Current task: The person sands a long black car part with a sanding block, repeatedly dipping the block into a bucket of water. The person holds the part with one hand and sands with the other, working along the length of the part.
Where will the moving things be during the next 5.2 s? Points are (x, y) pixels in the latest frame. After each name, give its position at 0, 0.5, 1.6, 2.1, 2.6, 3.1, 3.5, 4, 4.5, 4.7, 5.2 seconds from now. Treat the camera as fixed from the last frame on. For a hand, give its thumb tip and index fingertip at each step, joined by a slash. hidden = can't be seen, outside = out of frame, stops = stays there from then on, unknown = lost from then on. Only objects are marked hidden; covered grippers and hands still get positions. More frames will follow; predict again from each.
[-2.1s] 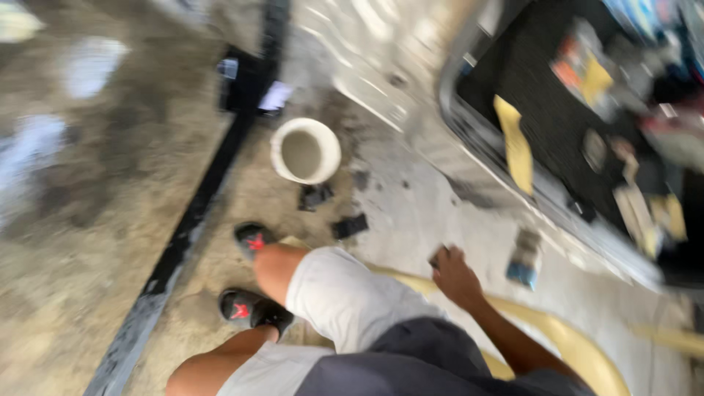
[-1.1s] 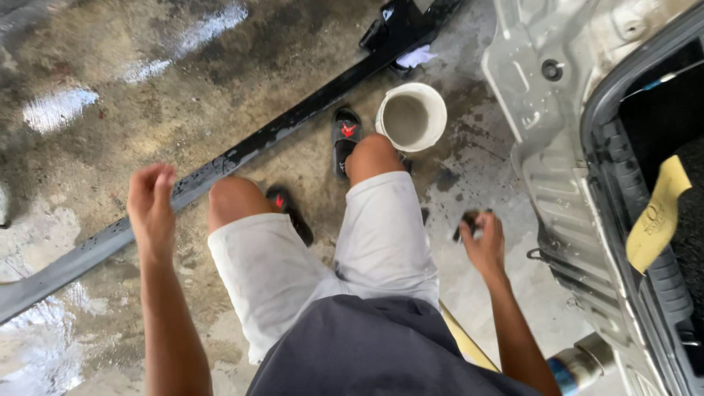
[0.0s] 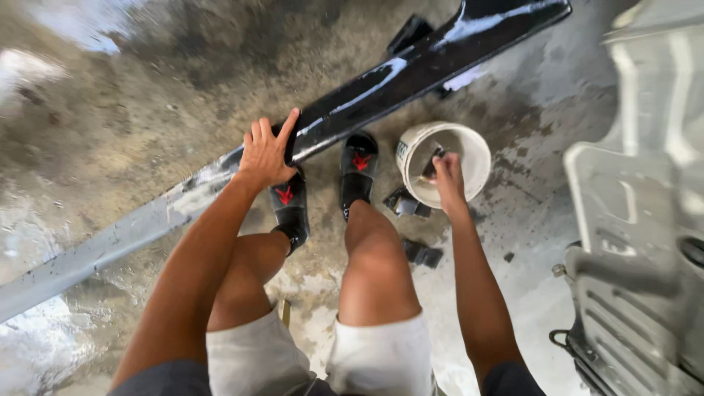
long black car side skirt: (233, 168) outside outside (47, 375) (9, 309) (60, 276) (81, 258) (70, 232) (63, 232) (78, 230) (69, 222)
black and yellow sanding block: (435, 163) (461, 198) hidden (675, 26) (321, 102) (265, 160) (477, 27) (434, 21) (315, 90) (502, 2) (375, 82)
left hand: (296, 168)/(298, 98) (223, 243)/(210, 171) (233, 287)/(192, 223) (245, 200)/(192, 155) (247, 188)/(204, 150) (267, 191)/(221, 147) (271, 193)/(229, 145) (274, 183)/(235, 132) (272, 184)/(233, 136) (274, 187)/(236, 137) (271, 178)/(234, 131)
right hand: (432, 147)/(436, 148) (455, 189)/(470, 184) (482, 137)/(499, 129) (630, 67)/(688, 38) (333, 140)/(334, 120) (283, 173)/(275, 156) (439, 43)/(458, 21) (406, 44)/(417, 20) (315, 121)/(312, 100) (459, 26)/outside (377, 113)/(380, 89)

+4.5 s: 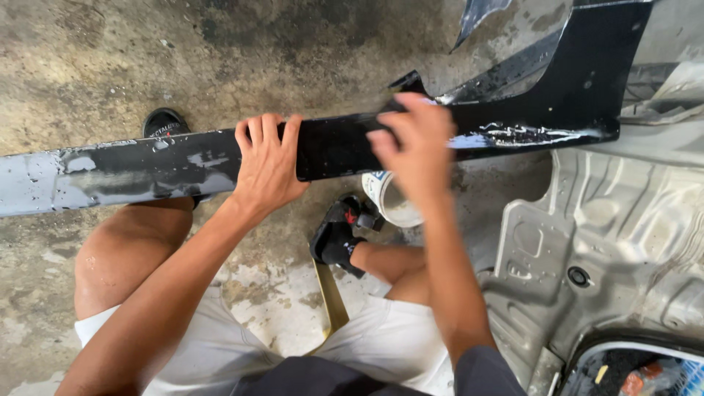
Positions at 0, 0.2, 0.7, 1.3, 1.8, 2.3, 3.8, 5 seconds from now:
long black car side skirt: (222, 161) (224, 164) (222, 154) (229, 149) (231, 141) (230, 130) (226, 136) (225, 142)
black and yellow sanding block: (398, 116) (539, 121) (439, 129) (458, 130) (353, 145) (407, 129) (386, 138) (347, 151)
left hand: (304, 172)/(296, 117) (302, 175)/(296, 119) (301, 166)/(295, 113) (304, 157)/(298, 106) (305, 156)/(298, 97) (305, 152)/(301, 86) (306, 152)/(301, 92) (303, 153)/(300, 97)
right hand: (384, 137)/(394, 122) (505, 119)/(526, 109) (429, 150)/(443, 135) (449, 148)/(464, 135) (358, 166)/(368, 149) (397, 149)/(412, 140) (390, 159)/(400, 145) (350, 170)/(362, 155)

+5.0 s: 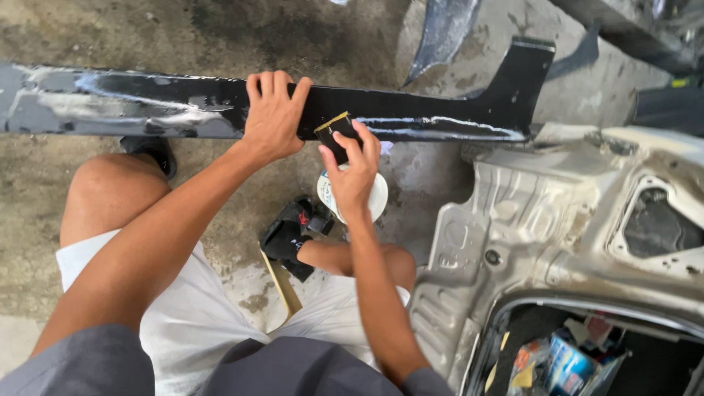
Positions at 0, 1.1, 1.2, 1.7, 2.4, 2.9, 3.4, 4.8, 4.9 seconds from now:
black and yellow sanding block: (338, 134) (486, 149) (420, 132) (510, 147) (519, 147) (385, 139) (401, 134) (428, 130) (351, 131)
right hand: (337, 151)/(350, 139) (473, 135)/(487, 137) (406, 137)/(419, 135) (491, 139)/(508, 141) (499, 141)/(515, 146) (371, 144)/(387, 145) (382, 141)/(398, 142) (411, 136)/(423, 137) (345, 145)/(357, 141)

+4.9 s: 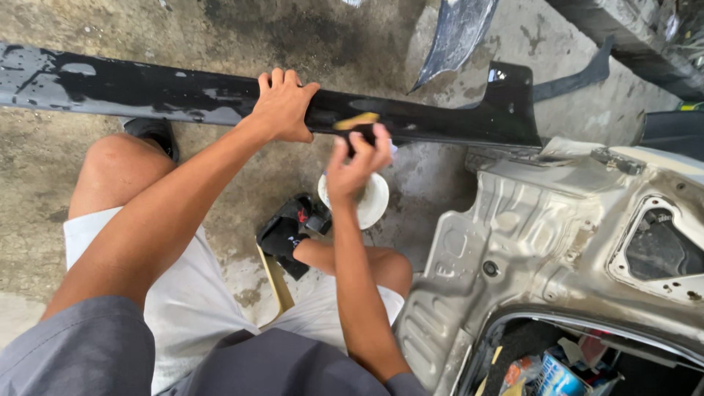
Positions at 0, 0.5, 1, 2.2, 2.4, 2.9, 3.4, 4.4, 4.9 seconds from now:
long black car side skirt: (236, 102) (243, 102) (247, 103) (247, 108) (249, 110) (245, 110) (247, 110) (249, 114) (232, 108)
black and yellow sanding block: (359, 130) (511, 151) (439, 137) (339, 145) (462, 152) (341, 140) (414, 132) (419, 124) (331, 118)
left hand: (305, 138)/(314, 89) (307, 140)/(317, 87) (306, 135)/(318, 83) (301, 137)/(317, 89) (302, 137)/(318, 88) (305, 141)/(316, 90) (305, 141)/(317, 94) (311, 147)/(322, 99) (321, 148)/(315, 120)
right hand: (352, 143)/(364, 139) (494, 139)/(509, 144) (425, 149)/(439, 141) (338, 161)/(348, 149) (447, 151)/(460, 145) (337, 153)/(348, 141) (406, 138)/(416, 130) (409, 132)/(416, 119) (336, 137)/(341, 124)

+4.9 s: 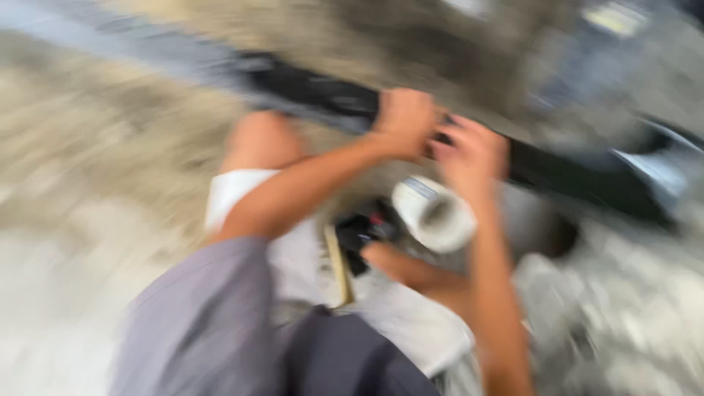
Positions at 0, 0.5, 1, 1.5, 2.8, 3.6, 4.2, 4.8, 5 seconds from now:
long black car side skirt: (352, 107) (356, 104) (366, 111) (367, 113) (366, 113) (361, 106) (363, 106) (353, 92) (352, 94)
black and yellow sanding block: (443, 132) (554, 161) (618, 185) (488, 141) (458, 152) (445, 213) (426, 209) (578, 175) (467, 152)
left hand: (424, 158)/(424, 130) (411, 153)/(430, 112) (413, 150)/(435, 105) (414, 152)/(434, 108) (407, 150)/(430, 107) (411, 151)/(434, 102) (392, 155)/(419, 108) (425, 137)/(434, 103) (422, 143)/(432, 106)
right hand: (443, 151)/(452, 139) (529, 152)/(540, 146) (605, 182)/(622, 178) (483, 155)/(497, 142) (447, 164)/(462, 152) (447, 196)/(452, 205) (440, 195)/(437, 189) (562, 166)/(574, 177) (443, 147)/(462, 155)

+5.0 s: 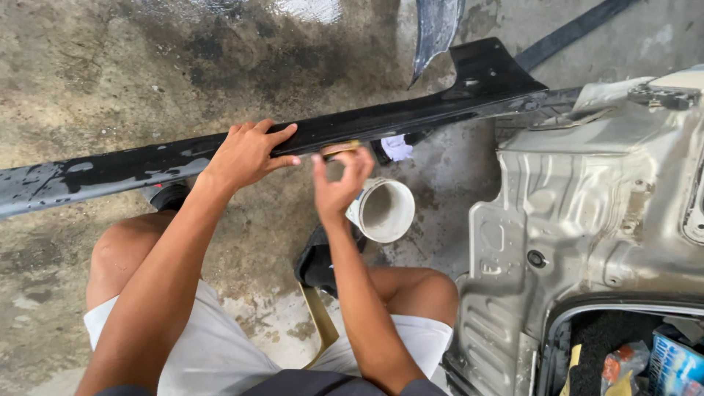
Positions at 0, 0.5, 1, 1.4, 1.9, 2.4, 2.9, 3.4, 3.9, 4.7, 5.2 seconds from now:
long black car side skirt: (204, 155) (211, 159) (213, 155) (214, 159) (211, 161) (210, 159) (210, 161) (212, 159) (213, 160) stops
black and yellow sanding block: (341, 152) (473, 126) (449, 129) (473, 125) (528, 121) (528, 116) (496, 115) (467, 121) (519, 106) (499, 112) (318, 157)
left hand: (297, 164)/(291, 126) (303, 167)/(300, 131) (299, 165)/(297, 128) (300, 168)/(298, 133) (298, 170)/(297, 135) (295, 168)/(296, 133) (296, 166)/(297, 130) (296, 168)/(296, 132) (295, 170)/(299, 130) (297, 169)/(302, 132) (297, 172)/(303, 135)
right hand: (318, 158)/(337, 157) (495, 110)/(495, 122) (461, 119)/(462, 128) (493, 110)/(491, 124) (550, 101)/(548, 115) (555, 99)/(553, 114) (477, 116)/(496, 118) (450, 120)/(465, 122) (502, 109)/(519, 99) (477, 115)/(495, 110) (314, 173)/(319, 162)

